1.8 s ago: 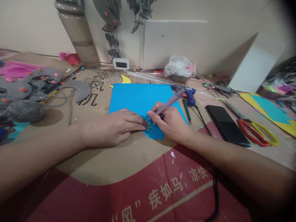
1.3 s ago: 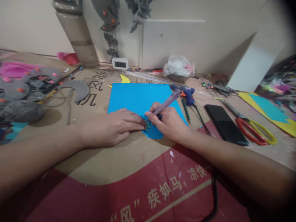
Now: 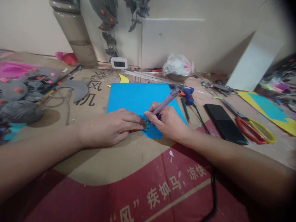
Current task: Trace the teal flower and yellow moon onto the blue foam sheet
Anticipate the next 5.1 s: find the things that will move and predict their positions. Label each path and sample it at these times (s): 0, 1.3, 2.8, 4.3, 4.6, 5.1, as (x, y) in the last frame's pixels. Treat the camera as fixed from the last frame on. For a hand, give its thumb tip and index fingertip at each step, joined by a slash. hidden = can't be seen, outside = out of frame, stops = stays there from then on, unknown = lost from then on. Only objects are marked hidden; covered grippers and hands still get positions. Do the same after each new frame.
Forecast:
purple pen: (164, 104) (164, 104) (158, 99) (158, 99) (158, 99) (162, 98)
right hand: (145, 113)/(152, 120) (144, 112)/(151, 118) (142, 108)/(149, 115) (141, 109)/(149, 116) (142, 108)/(150, 116) (144, 104)/(150, 115)

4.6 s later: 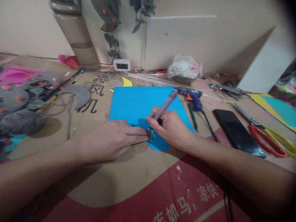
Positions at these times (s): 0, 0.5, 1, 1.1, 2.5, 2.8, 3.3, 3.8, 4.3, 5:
purple pen: (164, 107) (169, 107) (167, 119) (166, 118) (168, 121) (173, 118) (169, 110) (167, 110) stops
left hand: (135, 141)/(148, 141) (135, 141)/(148, 141) (134, 141)/(149, 140) (134, 141)/(150, 140) (162, 169)/(155, 145) (161, 167)/(156, 146) (160, 166)/(156, 145) stops
right hand: (147, 117)/(155, 125) (149, 113)/(154, 125) (149, 128)/(145, 120) (150, 131)/(146, 121) (149, 121)/(147, 117) (148, 118)/(151, 118) (146, 118)/(153, 125) (144, 120)/(152, 126) (144, 120)/(152, 127) (144, 121)/(152, 129)

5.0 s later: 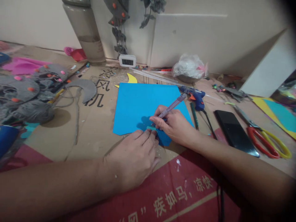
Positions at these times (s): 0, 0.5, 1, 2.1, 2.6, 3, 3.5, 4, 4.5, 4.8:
right hand: (149, 117)/(156, 125) (148, 117)/(155, 125) (148, 118)/(153, 123) (145, 121)/(152, 124) stops

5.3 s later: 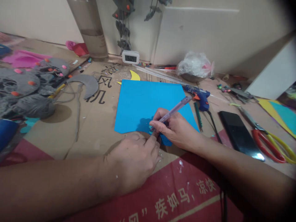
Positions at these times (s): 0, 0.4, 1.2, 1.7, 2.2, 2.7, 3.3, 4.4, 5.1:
purple pen: (172, 112) (172, 113) (184, 105) (178, 108) (183, 111) (178, 127) (176, 127) (176, 128) (181, 129)
left hand: (156, 157)/(158, 143) (155, 158)/(157, 144) (158, 156)/(161, 141) (157, 157)/(161, 141) (160, 156)/(160, 142) (160, 155)/(160, 143) (159, 155)/(159, 142) (154, 125)/(153, 124) (154, 127)/(152, 124)
right hand: (148, 122)/(155, 127) (148, 123)/(154, 127) (161, 107)/(164, 115) (154, 113)/(160, 121) (161, 108)/(158, 109) (161, 126)/(162, 117) (159, 128)/(161, 118) (158, 128)/(161, 119) (165, 121)/(166, 115)

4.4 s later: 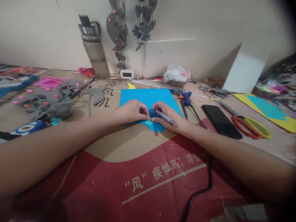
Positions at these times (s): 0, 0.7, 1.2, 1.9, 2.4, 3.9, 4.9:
purple pen: (165, 117) (168, 116) (177, 108) (168, 116) (165, 115) (162, 110) (160, 107)
right hand: (151, 119)/(153, 112) (155, 112)/(156, 108) (163, 101)/(162, 111) (147, 119)/(153, 120) (145, 119)/(152, 121) (141, 116)/(150, 119) (140, 115)/(149, 118)

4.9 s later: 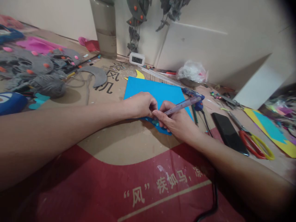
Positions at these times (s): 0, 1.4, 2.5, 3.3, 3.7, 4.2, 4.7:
right hand: (152, 111)/(160, 117) (151, 114)/(159, 120) (154, 114)/(161, 121) (154, 114)/(162, 121) (156, 113)/(162, 121) stops

